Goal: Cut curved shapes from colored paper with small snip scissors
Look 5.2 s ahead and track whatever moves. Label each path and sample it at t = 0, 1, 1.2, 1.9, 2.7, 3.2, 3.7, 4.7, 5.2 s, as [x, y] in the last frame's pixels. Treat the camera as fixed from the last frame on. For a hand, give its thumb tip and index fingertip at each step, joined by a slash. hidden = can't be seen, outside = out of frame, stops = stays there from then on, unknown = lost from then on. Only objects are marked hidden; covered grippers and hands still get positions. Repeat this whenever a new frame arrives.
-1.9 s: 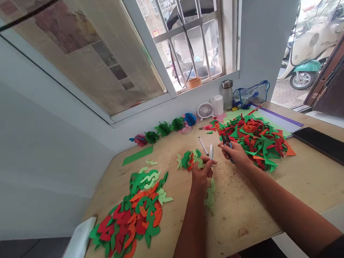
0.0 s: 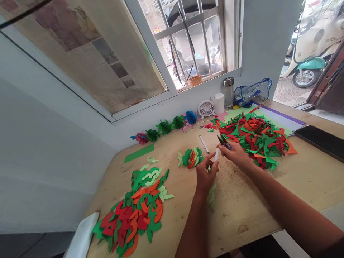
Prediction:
small blue snip scissors: [225, 143] [221, 143] [217, 148] [215, 150] [215, 149] [216, 150] [216, 152] [219, 151] [220, 150]
left hand: [218, 163]/[216, 154] [213, 159]/[213, 152] stops
right hand: [218, 146]/[220, 152] [221, 142]/[217, 150] [218, 145]/[218, 157] [215, 148]/[219, 161] [215, 148]/[221, 161] [215, 148]/[221, 159] [213, 151]/[224, 160] stops

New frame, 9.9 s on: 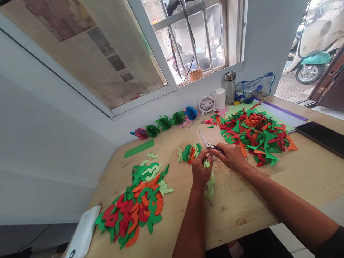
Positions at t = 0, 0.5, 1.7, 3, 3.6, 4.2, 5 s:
small blue snip scissors: [217, 149] [217, 149] [216, 150] [225, 138] [215, 151] [211, 158] [211, 159]
thin white tape roll: [210, 152] [208, 155] [209, 157] [221, 139] [214, 149] stops
pale green curved paper cutout: [206, 164] [199, 158] [200, 159] [223, 154] [188, 158] stops
left hand: [212, 156]/[213, 152] [205, 153]/[205, 149] [208, 153]/[207, 149] [224, 150]/[223, 142] [202, 150]/[202, 150] [201, 154]/[201, 153] [200, 153]/[196, 150]
right hand: [211, 150]/[218, 154] [211, 150]/[217, 154] [211, 150]/[218, 155] [219, 140]/[226, 143] [210, 153]/[218, 153] [207, 161]/[214, 158] [207, 162]/[214, 159]

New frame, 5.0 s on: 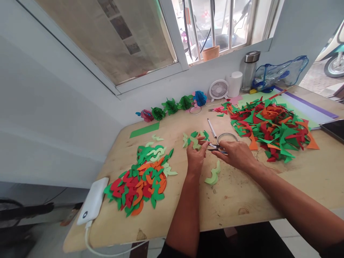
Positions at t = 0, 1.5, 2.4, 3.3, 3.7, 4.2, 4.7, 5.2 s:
small blue snip scissors: [219, 149] [222, 146] [234, 155] [235, 158] stops
pale green curved paper cutout: [195, 143] [192, 141] [198, 143] [199, 143] [215, 146] [218, 149] [217, 150] [219, 153]
left hand: [209, 142]/[204, 138] [207, 143]/[201, 137] [212, 144]/[206, 138] [213, 143]/[209, 138] [226, 150]/[227, 155] [230, 154]/[233, 156] [226, 153]/[233, 161] [228, 156]/[236, 164]
right hand: [214, 152]/[221, 149] [220, 148]/[226, 148] [229, 142]/[233, 144] [217, 150]/[221, 153] [221, 144]/[222, 147] stops

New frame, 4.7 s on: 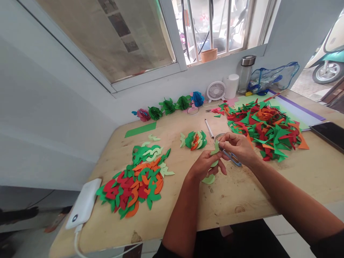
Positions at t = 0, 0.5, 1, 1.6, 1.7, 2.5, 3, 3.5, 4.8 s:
left hand: [223, 152]/[229, 160] [225, 155]/[233, 163] [221, 148]/[225, 152] [221, 147]/[221, 155] [221, 148]/[221, 155] [220, 149]/[223, 155] [219, 148]/[218, 155] stops

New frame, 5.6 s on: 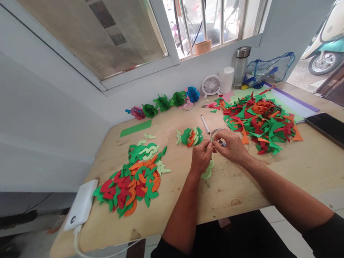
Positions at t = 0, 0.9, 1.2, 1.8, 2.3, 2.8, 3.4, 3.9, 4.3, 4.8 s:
pale green curved paper cutout: [212, 145] [211, 147] [213, 145] [204, 149] [204, 149] [207, 144] [212, 143] [216, 144] [210, 141] [210, 141]
left hand: [213, 144]/[214, 151] [214, 141]/[218, 144] [217, 144]/[221, 146] [206, 141]/[214, 139] [206, 140]/[214, 139] [213, 140]/[213, 132] [214, 141]/[214, 139] [218, 145]/[217, 149] [210, 141]/[210, 144] [211, 141]/[212, 144]
right hand: [215, 142]/[216, 145] [214, 139]/[214, 142] [214, 138]/[215, 141] [216, 134]/[215, 138] [214, 137]/[216, 141] [214, 136]/[216, 140] [214, 134]/[216, 139] [214, 135]/[216, 139] [212, 136]/[213, 140] [213, 139]/[213, 141]

